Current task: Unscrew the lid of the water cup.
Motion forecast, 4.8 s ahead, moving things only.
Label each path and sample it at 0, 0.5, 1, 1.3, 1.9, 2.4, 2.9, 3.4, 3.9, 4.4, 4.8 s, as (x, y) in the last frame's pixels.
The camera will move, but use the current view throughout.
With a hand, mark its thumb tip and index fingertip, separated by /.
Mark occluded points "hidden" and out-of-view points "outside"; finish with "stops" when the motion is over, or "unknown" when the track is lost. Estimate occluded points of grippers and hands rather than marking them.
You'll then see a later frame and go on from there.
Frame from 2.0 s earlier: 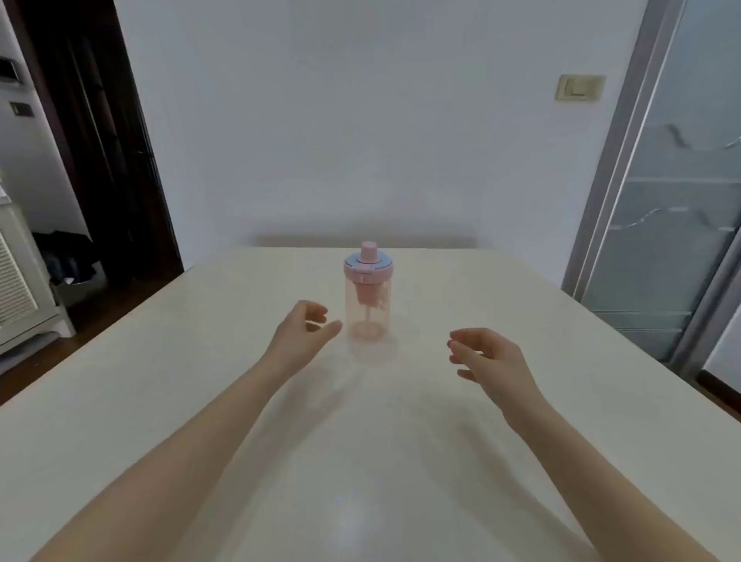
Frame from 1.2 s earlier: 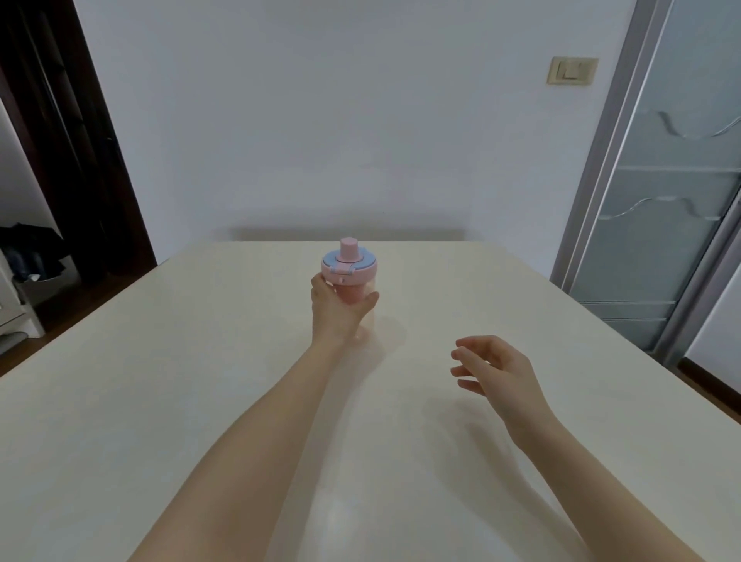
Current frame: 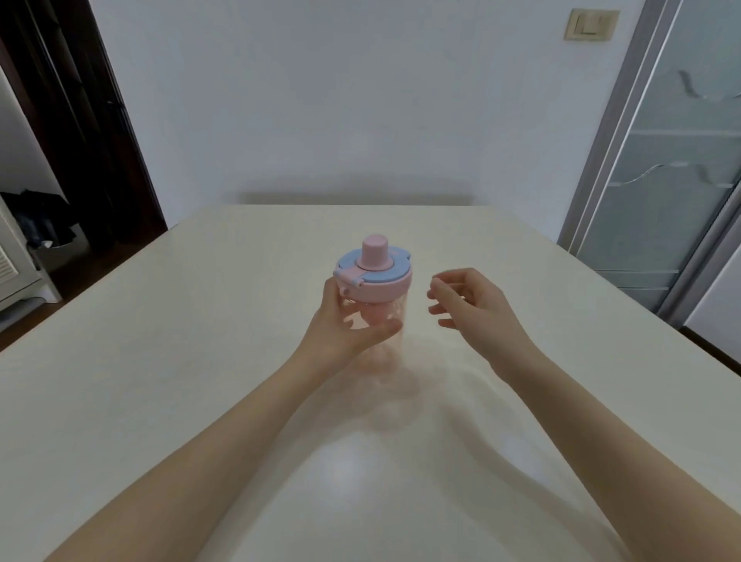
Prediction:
left hand: (398, 324)/(361, 269) (394, 326)/(366, 269) (397, 331)/(363, 278) (396, 330)/(367, 277) (400, 330)/(360, 266) (391, 330)/(365, 273) (389, 329)/(370, 283) (395, 332)/(363, 265) (399, 331)/(360, 268) (394, 330)/(366, 272) (389, 334)/(376, 282)
right hand: (436, 279)/(434, 280) (333, 271)/(376, 253) (359, 286)/(373, 261) (342, 278)/(366, 266) (418, 270)/(401, 250) (342, 284)/(370, 253) (335, 280)/(366, 254) (347, 278)/(362, 243) (407, 263)/(386, 244) (350, 282)/(364, 250) (342, 271)/(375, 223)

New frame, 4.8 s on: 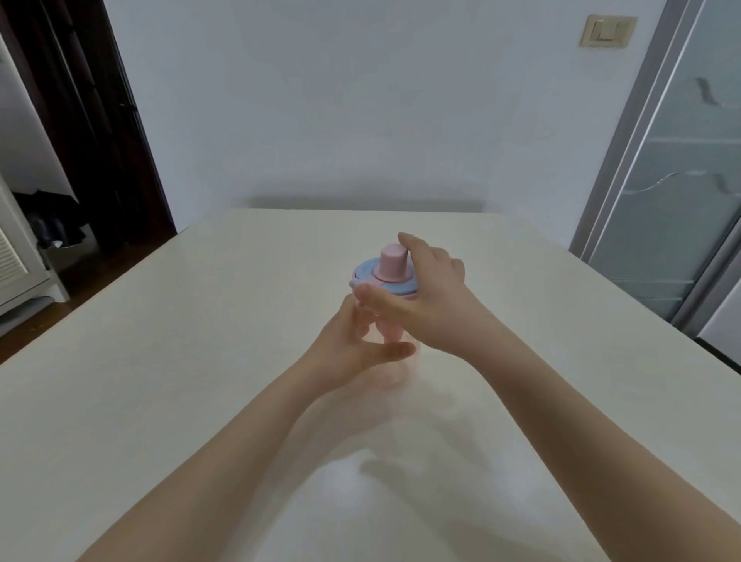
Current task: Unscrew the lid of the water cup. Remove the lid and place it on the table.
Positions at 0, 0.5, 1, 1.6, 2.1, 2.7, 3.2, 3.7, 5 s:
transparent pink cup body: (387, 350) (390, 348) (388, 349) (390, 347) (390, 348) (388, 350) (388, 349) (389, 348) (388, 335)
pink and blue lid with straw: (389, 283) (391, 283) (390, 283) (391, 284) (390, 284) (386, 282) (388, 281) (390, 281) (468, 193)
left hand: (405, 350)/(391, 294) (408, 349)/(387, 294) (409, 350)/(381, 294) (410, 350)/(382, 290) (407, 349)/(382, 294) (406, 348)/(384, 291) (410, 344)/(385, 307) (411, 348)/(380, 288) (410, 344)/(373, 295)
right hand: (360, 285)/(393, 234) (373, 292)/(381, 250) (398, 299)/(368, 241) (386, 306)/(363, 250) (378, 296)/(365, 252) (354, 281)/(374, 229) (351, 297)/(390, 229) (374, 299)/(371, 238) (474, 182)/(484, 171)

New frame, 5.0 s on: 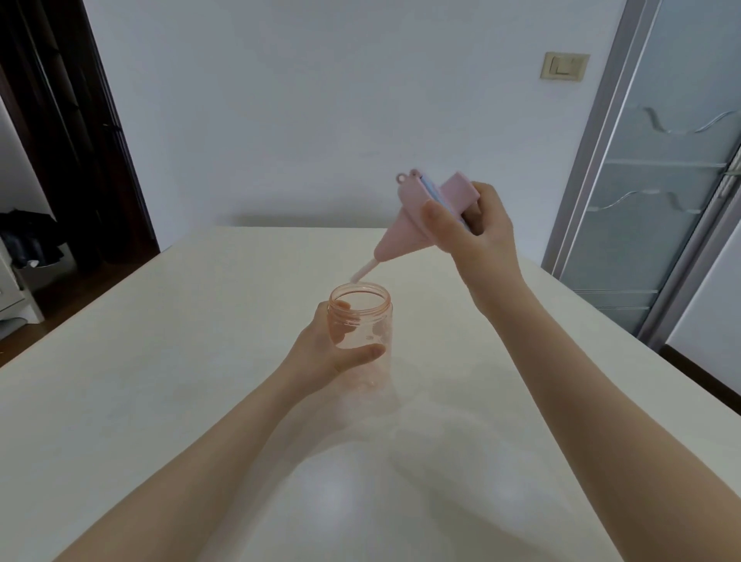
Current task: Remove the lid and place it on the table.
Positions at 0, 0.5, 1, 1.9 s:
transparent pink cup body: (362, 342) (301, 322) stops
pink and blue lid with straw: (426, 213) (445, 238) (425, 296) (392, 326)
left hand: (382, 350)/(350, 306) (324, 324)/(295, 295) (302, 332)/(255, 281) (412, 358)/(380, 308)
right hand: (429, 205)/(441, 194) (462, 209)/(454, 227) (448, 264)/(407, 288) (411, 332)/(387, 334)

